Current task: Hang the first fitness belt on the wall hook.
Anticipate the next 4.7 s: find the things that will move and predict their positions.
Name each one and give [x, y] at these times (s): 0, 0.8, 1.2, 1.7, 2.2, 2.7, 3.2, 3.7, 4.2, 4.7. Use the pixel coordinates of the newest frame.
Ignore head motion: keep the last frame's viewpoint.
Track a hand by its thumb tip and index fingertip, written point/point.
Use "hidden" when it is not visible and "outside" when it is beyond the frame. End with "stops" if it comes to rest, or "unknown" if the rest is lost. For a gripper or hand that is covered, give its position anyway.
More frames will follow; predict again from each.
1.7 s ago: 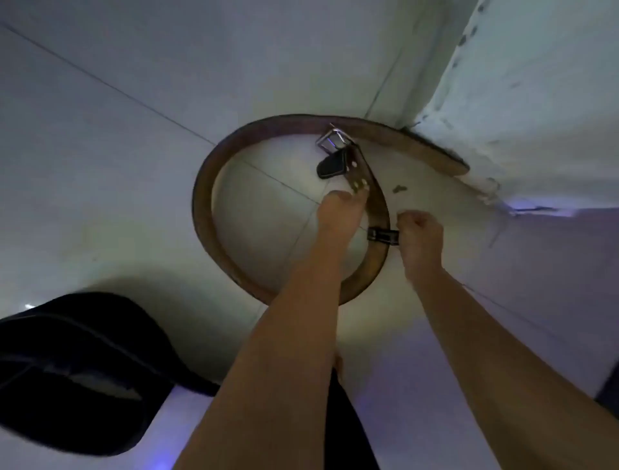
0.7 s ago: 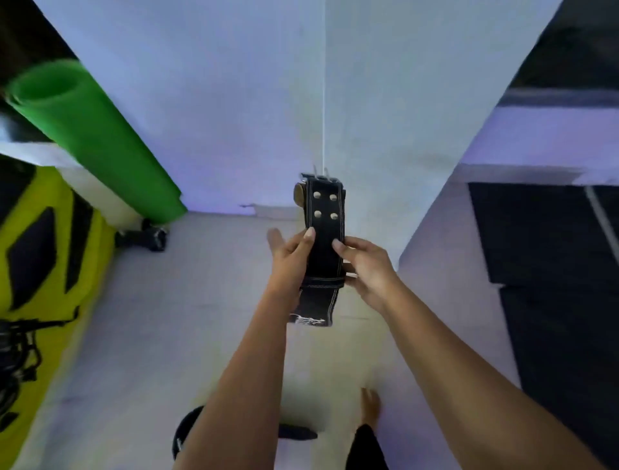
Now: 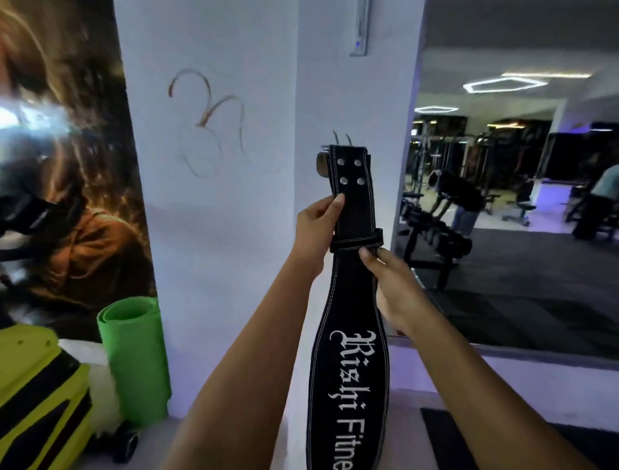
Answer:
black leather Rishi Fitness belt: [350, 373] [365, 326] [354, 302] [360, 300] [371, 303] [378, 314] [390, 347] [387, 344] [385, 326] [382, 326]
left hand: [343, 198]/[353, 200] [379, 171]/[387, 159] [366, 207]/[373, 218] [361, 214]/[366, 224] [372, 303]/[372, 294] [375, 342]/[376, 328] [400, 119]/[420, 129] [408, 129]/[423, 116] [401, 98]/[414, 85] [387, 116]/[403, 103]
right hand: [356, 251]/[348, 247] [385, 167]/[379, 168] [384, 134]/[389, 126] [385, 139]/[400, 115] [398, 137]/[411, 111] [405, 146]/[420, 116] [413, 163]/[412, 148] [404, 265]/[399, 247] [394, 326]/[391, 298] [402, 205]/[400, 197]

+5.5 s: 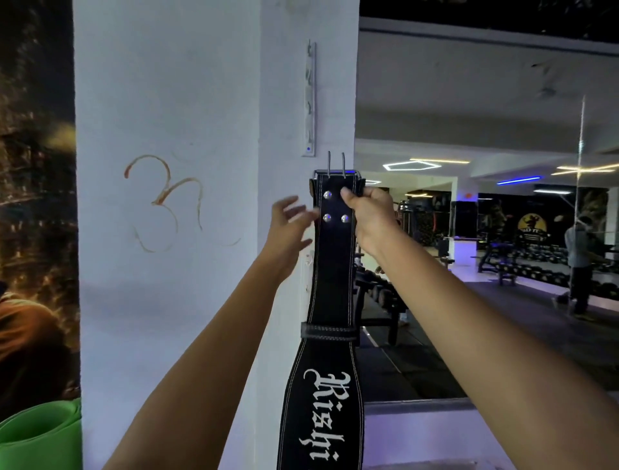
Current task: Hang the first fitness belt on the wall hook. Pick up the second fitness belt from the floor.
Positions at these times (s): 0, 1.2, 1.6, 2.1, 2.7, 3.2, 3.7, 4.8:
black leather Rishi Fitness belt: [324, 383] [307, 249] [310, 256] [311, 272] [307, 310] stops
left hand: [317, 210]/[304, 200] [303, 131]/[305, 130] [302, 141]/[303, 141] [315, 173]/[301, 158] [300, 243]/[292, 234] [271, 332]/[269, 321] outside outside
right hand: [335, 192]/[346, 191] [321, 131]/[324, 137] [322, 145]/[326, 151] [316, 172]/[321, 161] [319, 243]/[321, 242] [307, 328]/[305, 319] outside outside

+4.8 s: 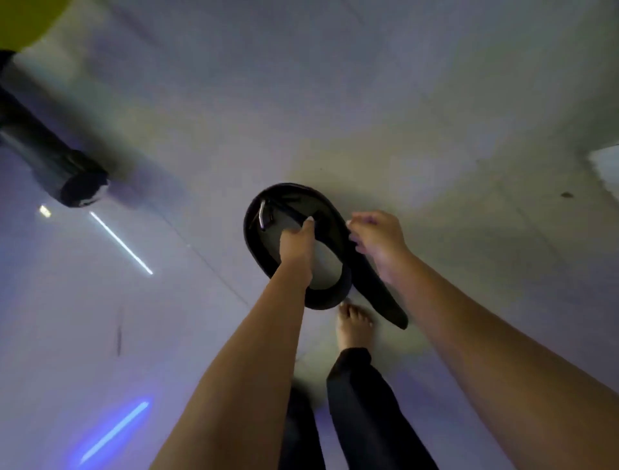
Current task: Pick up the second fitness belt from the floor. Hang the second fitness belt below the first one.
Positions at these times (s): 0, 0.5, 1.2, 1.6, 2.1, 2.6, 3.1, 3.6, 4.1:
wide black USI belt: [300, 242] [316, 253] hidden hidden hidden hidden hidden hidden hidden
left hand: [310, 217]/[308, 234] [315, 240]/[322, 246] unknown
right hand: [347, 221]/[346, 216] [375, 221]/[372, 222] unknown

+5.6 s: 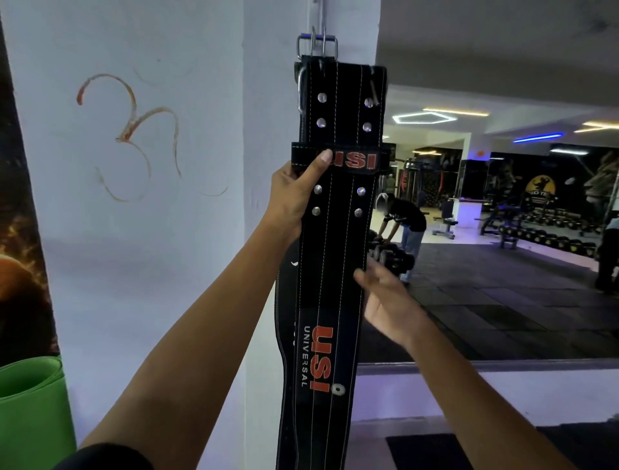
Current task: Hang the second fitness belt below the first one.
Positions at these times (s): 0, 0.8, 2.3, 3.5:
wide black USI belt: [331, 281] [324, 299] [326, 142] [313, 167]
left hand: [329, 158]/[330, 163] [297, 116]/[311, 142] outside [301, 53]/[300, 61]
right hand: [347, 274]/[343, 256] [343, 172]/[353, 156] [347, 3]/[342, 12] [335, 48]/[332, 54]

